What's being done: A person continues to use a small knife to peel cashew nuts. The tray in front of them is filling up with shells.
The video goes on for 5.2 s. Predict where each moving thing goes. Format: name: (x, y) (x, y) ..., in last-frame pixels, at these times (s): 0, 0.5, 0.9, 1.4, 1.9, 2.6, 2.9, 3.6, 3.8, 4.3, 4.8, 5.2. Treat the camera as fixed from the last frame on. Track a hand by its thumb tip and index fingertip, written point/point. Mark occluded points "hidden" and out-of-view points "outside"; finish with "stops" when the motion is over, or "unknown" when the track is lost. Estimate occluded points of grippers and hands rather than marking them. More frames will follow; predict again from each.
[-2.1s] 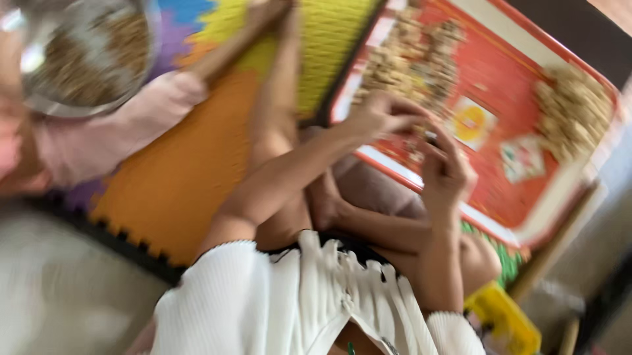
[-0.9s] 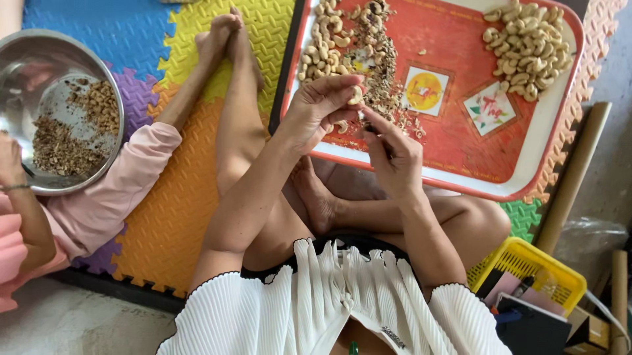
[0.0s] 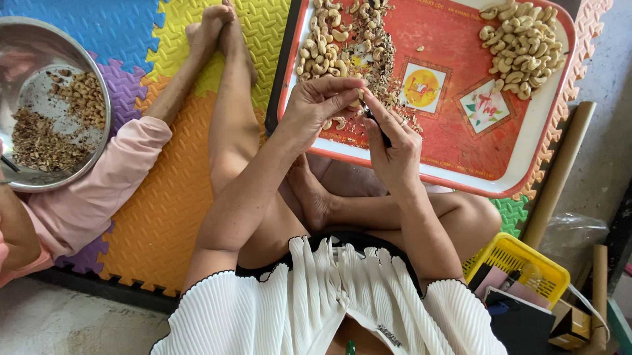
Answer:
small black-handled knife: (373, 119) (371, 119) (373, 120) (384, 129) (406, 124) (453, 169) (428, 154) (403, 150) (405, 130) (383, 121) (378, 126) (377, 125)
cashew nut: (360, 94) (361, 97) (363, 99) (362, 104) (383, 93) hidden hidden hidden hidden hidden hidden hidden
cashew nut: hidden hidden hidden hidden hidden hidden hidden (366, 52) (380, 86) (375, 102) (369, 106) (369, 106)
left hand: (358, 93)/(361, 82) (358, 97)/(361, 88) (362, 103)/(364, 89) (362, 111)/(367, 91) (380, 97)/(384, 92) unknown
right hand: (368, 118)/(366, 93) (368, 120)/(362, 96) (372, 117)/(370, 91) (386, 120)/(383, 98) (400, 132)/(402, 112) (455, 176)/(450, 155) (424, 163)/(421, 144) (405, 157)/(397, 134) (406, 142)/(407, 116) (384, 129)/(385, 104) (378, 132)/(377, 107) (377, 128)/(377, 106)

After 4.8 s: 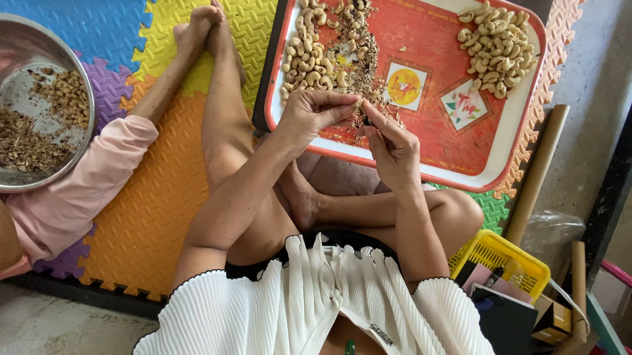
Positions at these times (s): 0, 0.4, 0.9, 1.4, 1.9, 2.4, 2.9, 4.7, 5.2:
small black-handled knife: (367, 121) (366, 120) (375, 125) (369, 116) (354, 129) (350, 121) (347, 118) (472, 166) (467, 164)
cashew nut: (358, 103) (358, 102) (358, 99) (343, 86) (349, 101) (342, 98) (342, 100) hidden hidden
left hand: (352, 109)/(356, 98) (353, 110)/(355, 99) (351, 105)/(357, 84) (332, 86)/(340, 76) (343, 102)/(347, 87) (335, 101)/(336, 94) (339, 102)/(341, 96) unknown
right hand: (367, 127)/(366, 103) (366, 123)/(366, 101) (380, 118)/(376, 94) (373, 120)/(368, 91) (358, 131)/(351, 105) (354, 129)/(350, 103) (349, 126)/(345, 104) (474, 174)/(476, 150) (468, 170)/(472, 150)

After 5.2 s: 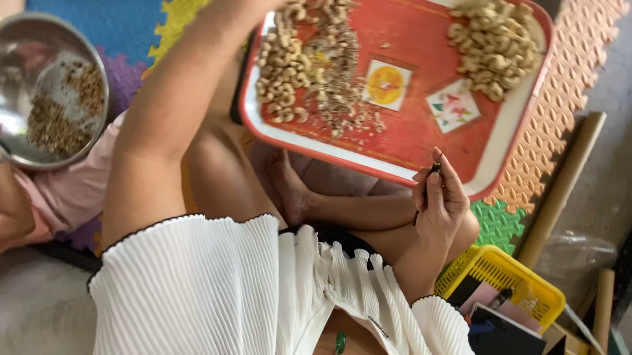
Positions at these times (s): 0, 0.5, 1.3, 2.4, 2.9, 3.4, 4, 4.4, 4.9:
small black-handled knife: (434, 170) (391, 163) (328, 124) (317, 139) (319, 140) (318, 135) (339, 121) (314, 136) (309, 140)
cashew nut: hidden hidden (326, 117) (321, 124) (323, 129) (322, 126) (308, 114) (308, 111) (310, 118)
right hand: (435, 176)/(442, 154) (391, 168)/(392, 144) (330, 131)/(329, 105) (317, 146)/(315, 122) (322, 145)/(316, 125) (318, 138)/(313, 120) (342, 132)/(339, 105) (315, 144)/(314, 117) (310, 150)/(307, 125)

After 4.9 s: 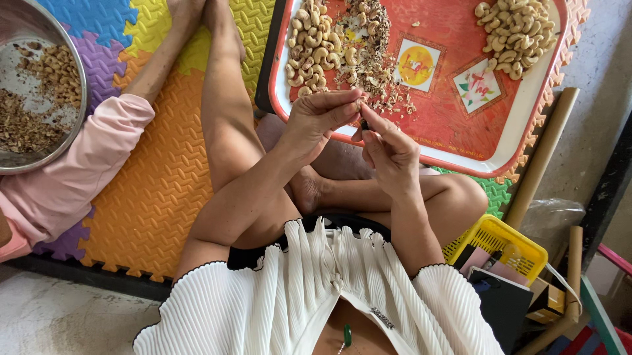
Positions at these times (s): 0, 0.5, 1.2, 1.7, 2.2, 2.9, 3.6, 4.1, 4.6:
small black-handled knife: (365, 124) (389, 112) (366, 127) (367, 127) (367, 124) (365, 112) (361, 116) (362, 117) (360, 112)
left hand: (352, 108)/(355, 90) (349, 103)/(354, 86) (351, 104)/(358, 90) (353, 106)/(359, 94) (358, 103)/(361, 90) (361, 102)/(355, 70) (351, 94)/(356, 82) (352, 95)/(358, 83) (349, 95)/(351, 76)
right hand: (365, 135)/(365, 108) (389, 122)/(395, 91) (365, 134)/(361, 110) (366, 131)/(363, 109) (368, 129)/(368, 103) (364, 121)/(372, 91) (361, 125)/(367, 92) (361, 126)/(366, 94) (360, 118)/(365, 86)

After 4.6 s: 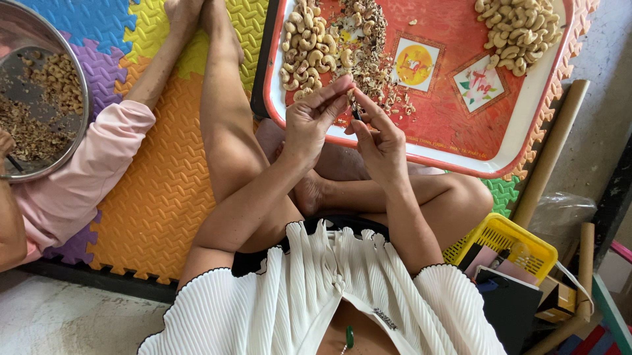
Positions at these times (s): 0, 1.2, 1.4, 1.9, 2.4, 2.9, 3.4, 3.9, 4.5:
small black-handled knife: (357, 114) (373, 101) (361, 110) (356, 114) (357, 114) (362, 100) (357, 112) (356, 113) hidden
right hand: (357, 120)/(361, 88) (372, 110)/(371, 82) (363, 119)/(366, 81) (355, 122)/(356, 87) (354, 115)/(349, 87) (360, 111)/(361, 82) (358, 122)/(359, 85) (355, 121)/(353, 86) (362, 116)/(348, 89)

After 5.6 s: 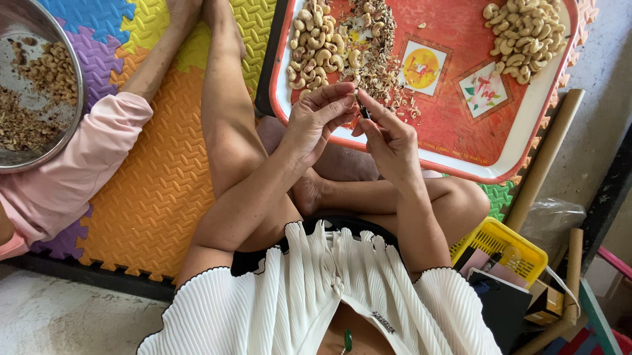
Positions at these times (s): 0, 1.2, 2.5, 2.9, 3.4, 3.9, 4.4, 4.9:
small black-handled knife: (365, 112) (367, 116) (366, 115) (371, 115) (382, 135) (365, 115) stops
right hand: (362, 122)/(362, 92) (364, 116)/(356, 88) (365, 120)/(359, 90) (367, 120)/(362, 94) (379, 114)/(378, 83) (365, 125)/(368, 90) stops

